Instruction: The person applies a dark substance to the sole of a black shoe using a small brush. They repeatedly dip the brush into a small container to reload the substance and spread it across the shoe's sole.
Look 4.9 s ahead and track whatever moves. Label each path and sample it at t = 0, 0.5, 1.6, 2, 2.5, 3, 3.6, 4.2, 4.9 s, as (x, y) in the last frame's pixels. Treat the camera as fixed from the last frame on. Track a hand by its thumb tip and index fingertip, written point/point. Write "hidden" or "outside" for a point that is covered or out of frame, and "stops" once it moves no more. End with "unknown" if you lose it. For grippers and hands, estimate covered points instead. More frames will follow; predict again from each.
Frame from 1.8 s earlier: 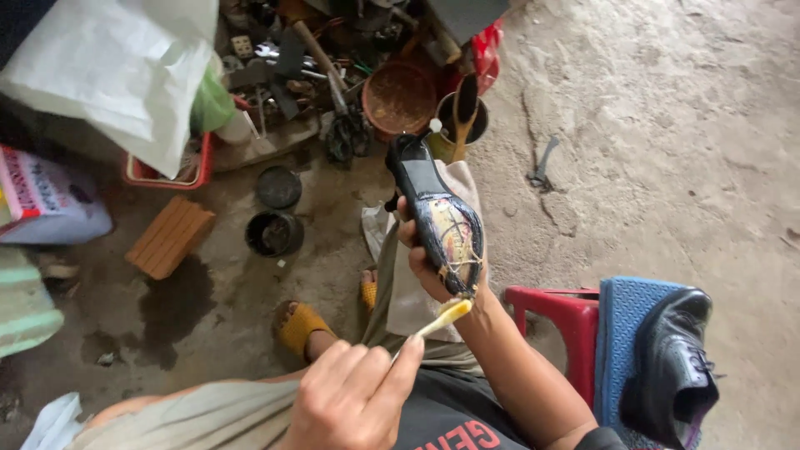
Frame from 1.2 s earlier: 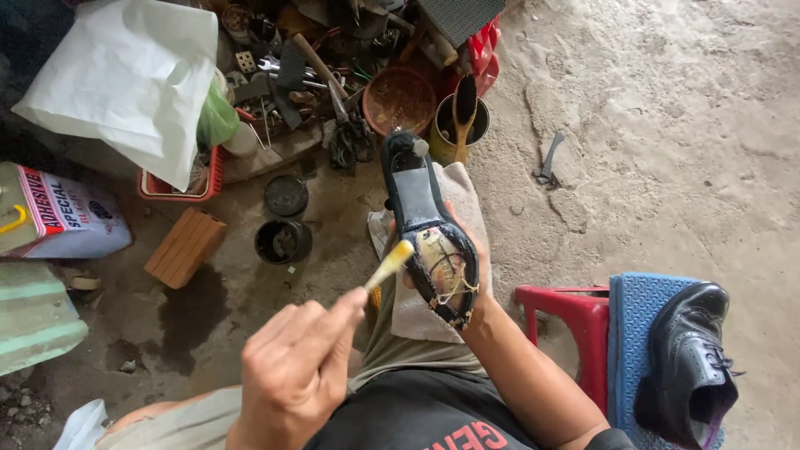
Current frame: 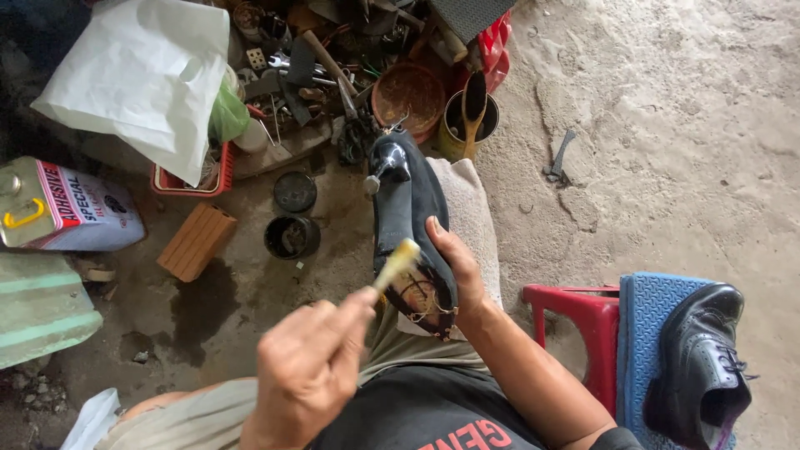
black high-heeled shoe: (411, 234) (407, 240) (399, 215) (391, 213) (380, 215) (372, 231) (366, 244) (371, 248) (383, 235)
yellow toothbrush: (391, 270) (346, 256) (406, 312) (412, 324) (401, 318) (405, 328) (377, 301) (339, 275) (315, 265)
left hand: (369, 318)/(370, 288) (318, 301)/(319, 280) (374, 359)/(385, 326) (372, 370)/(387, 336) (365, 363)/(374, 333) (371, 371)/(387, 340) (345, 340)/(355, 317) (314, 321)/(319, 292) (282, 312)/(295, 287)
right hand: (433, 223)/(415, 246) (419, 209)/(391, 241) (417, 189)/(389, 204) (407, 180)/(375, 199) (396, 183)/(381, 200) (388, 202)/(360, 223) (380, 224)/(361, 255) (388, 224)/(361, 254) (392, 204)/(361, 232)

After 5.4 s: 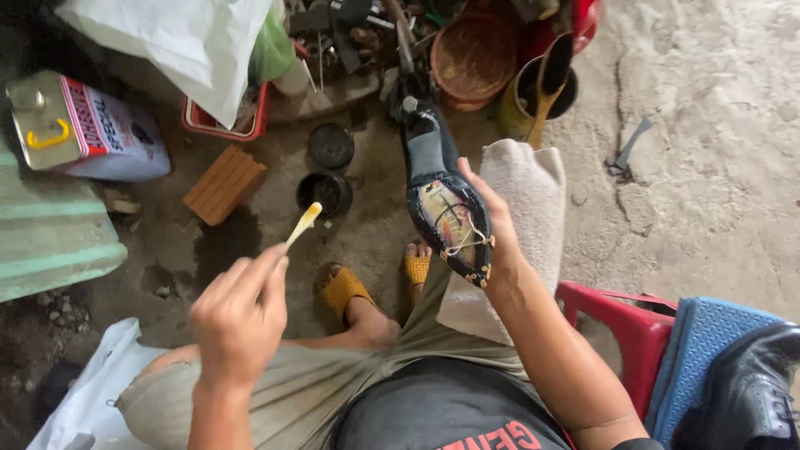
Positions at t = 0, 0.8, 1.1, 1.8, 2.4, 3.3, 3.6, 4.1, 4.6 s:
black high-heeled shoe: (441, 194) (432, 182) (429, 180) (430, 174) (427, 166) (448, 216) (455, 208) (462, 219) (449, 242)
yellow toothbrush: (299, 230) (321, 197) (317, 200) (324, 208) (281, 206) (464, 311) (474, 296) (483, 316) (447, 298)
left hand: (278, 259)/(285, 250) (317, 210)/(319, 208) (312, 213)/(315, 211) (315, 207)/(318, 208) (251, 224)/(265, 219) (417, 355)/(437, 325) (431, 340)/(451, 311) (441, 354)/(454, 329) (404, 345)/(418, 316)
right hand: (460, 162)/(426, 183) (453, 164)/(429, 177) (447, 165)/(426, 179) (449, 156)/(420, 173) (451, 145)/(400, 151) (479, 194)/(423, 200) (486, 195)/(446, 178) (486, 189)/(427, 215) (479, 229)/(440, 230)

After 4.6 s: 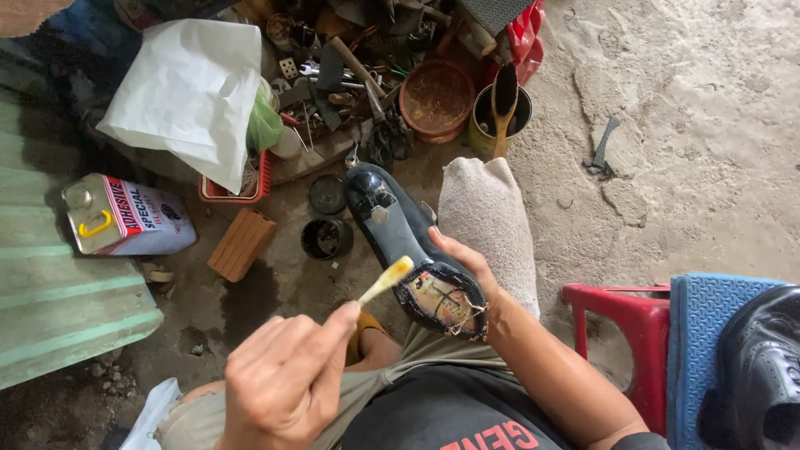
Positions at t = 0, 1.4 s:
right hand: (433, 236)/(404, 243) (419, 234)/(397, 259)

